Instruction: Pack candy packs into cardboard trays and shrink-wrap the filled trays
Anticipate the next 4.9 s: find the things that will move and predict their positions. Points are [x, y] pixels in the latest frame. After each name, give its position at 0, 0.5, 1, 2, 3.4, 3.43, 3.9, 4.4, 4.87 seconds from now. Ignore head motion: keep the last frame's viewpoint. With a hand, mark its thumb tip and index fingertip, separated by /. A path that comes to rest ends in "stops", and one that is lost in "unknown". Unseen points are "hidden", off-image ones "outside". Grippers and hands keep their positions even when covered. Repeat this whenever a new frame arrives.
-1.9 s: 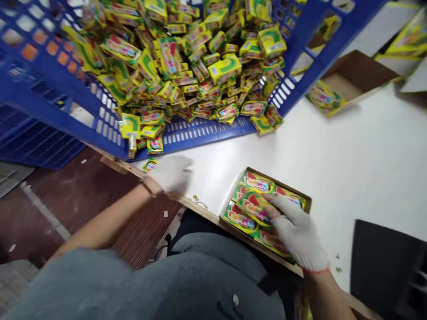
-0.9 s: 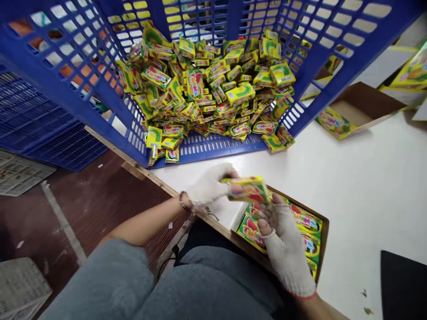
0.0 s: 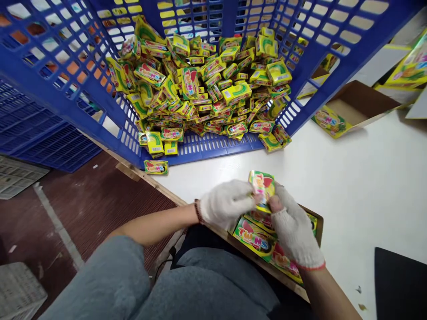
yellow-green candy pack: [262, 189] [266, 193] [263, 193] [271, 196] hidden hidden hidden hidden hidden
yellow-green candy pack: [156, 167] [169, 171] [247, 176] [299, 242] [292, 242] [293, 243] hidden hidden hidden
yellow-green candy pack: [172, 134] [172, 134] [172, 134] [172, 134] [296, 194] [298, 195] [268, 190] stops
left hand: [253, 195]/[250, 198] [170, 168]/[166, 167] [237, 177]/[235, 168] [266, 203]/[270, 196] [286, 198]/[285, 178] [288, 201]/[289, 180] [232, 174]/[232, 154] [186, 148]/[181, 135] [197, 150]/[188, 143]
right hand: [271, 196]/[262, 189] [271, 188]/[265, 185] [263, 192]/[256, 184] [310, 233]/[293, 223] [299, 229]/[318, 206] [310, 228]/[329, 205] [297, 214]/[291, 218] [293, 219]/[287, 214] [288, 218]/[286, 210]

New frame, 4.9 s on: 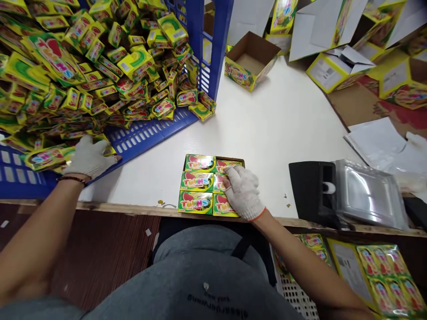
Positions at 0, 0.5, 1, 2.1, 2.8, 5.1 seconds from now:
cardboard display tray: [212, 185] [212, 185] [212, 185] [212, 185] [216, 180] [211, 173]
yellow-green candy pack: [107, 149] [100, 152] [100, 148] [227, 157] [228, 160] hidden
left hand: [125, 153]/[110, 150] [109, 156]/[94, 150] [107, 144]/[98, 140] [212, 164]/[212, 155] [210, 161]/[212, 158] [227, 211]/[231, 188]
right hand: [226, 180]/[225, 174] [215, 200]/[213, 180] [222, 196]/[218, 176] [223, 171]/[218, 163] [235, 158]/[231, 142] [341, 179]/[346, 183]

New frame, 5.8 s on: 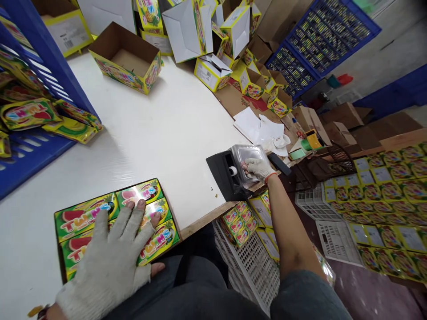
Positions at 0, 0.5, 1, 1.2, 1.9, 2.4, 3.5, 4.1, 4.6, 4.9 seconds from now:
cardboard display tray: [115, 231] [116, 232] [127, 241] [127, 241] [127, 241] [129, 239] [121, 237] [122, 237] [122, 234] [128, 236]
clear plastic sheet: [251, 164] [255, 153] [148, 197] [121, 222] [125, 237] [127, 240] [122, 238] [124, 238] [123, 234] [129, 237]
strip of clear tape: hidden hidden hidden hidden hidden hidden hidden [248, 188] [233, 198] [221, 207]
left hand: [156, 256]/[153, 220] [159, 256]/[155, 220] outside/[40, 217] [35, 214]/[41, 187] [70, 212]/[63, 191] [102, 218]/[113, 210] [169, 216]/[167, 193] [169, 212]/[169, 196] [169, 213]/[170, 194] [169, 217]/[169, 196]
right hand: [240, 167]/[243, 167] [254, 162]/[252, 162] [184, 179]/[194, 171] [155, 193]/[165, 186] [175, 199]/[176, 188] [171, 226]/[172, 210] [226, 209]/[225, 210] [253, 191]/[260, 198] unknown

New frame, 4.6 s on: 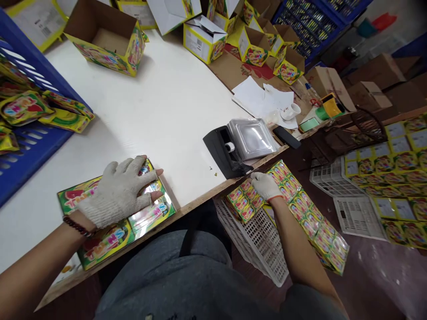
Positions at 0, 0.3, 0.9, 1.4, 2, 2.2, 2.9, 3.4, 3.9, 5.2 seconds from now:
cardboard display tray: [117, 212] [124, 214] [125, 214] [125, 216] [126, 211] [135, 178] [134, 163] [129, 157] [128, 158] [135, 164]
clear plastic sheet: [117, 212] [123, 214] [124, 213] [125, 216] [123, 211] [134, 179] [132, 164] [128, 157] [128, 158] [133, 164]
strip of clear tape: [226, 174] [211, 183] [161, 180] [167, 188] hidden hidden hidden hidden hidden hidden
left hand: [160, 192]/[161, 175] [161, 196]/[161, 177] [156, 191]/[160, 177] [154, 193]/[161, 179] [95, 222]/[69, 201] [98, 193]/[81, 178] [137, 193]/[136, 199] [135, 190]/[133, 197] [137, 189]/[132, 197] [145, 190]/[143, 194]

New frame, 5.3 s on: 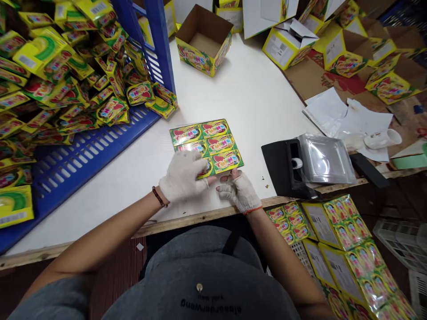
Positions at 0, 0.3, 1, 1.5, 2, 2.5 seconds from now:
cardboard display tray: [206, 149] [210, 148] [213, 150] [217, 136] [216, 135] [217, 139]
clear plastic sheet: [206, 149] [210, 148] [213, 150] [217, 136] [216, 135] [217, 139]
strip of clear tape: hidden hidden hidden [307, 180] [272, 177] [231, 173]
left hand: [207, 167]/[201, 163] [182, 153]/[182, 139] [207, 183]/[203, 185] [217, 167]/[215, 172] [217, 168]/[213, 172] [213, 172]/[214, 176]
right hand: [229, 167]/[229, 173] [231, 138]/[240, 128] [228, 188]/[218, 186] [320, 180]/[310, 185] unknown

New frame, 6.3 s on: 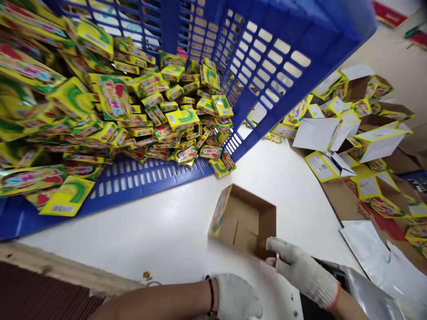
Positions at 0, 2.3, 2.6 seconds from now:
empty cardboard display tray: [244, 222] [246, 273] [252, 272]
bunch of yellow-green candy packs: hidden [208, 187] [230, 188]
left hand: outside/[245, 318] [211, 190]/[212, 176] [241, 182]/[244, 181]
right hand: [272, 251]/[264, 247] outside/[227, 313] outside/[227, 306]

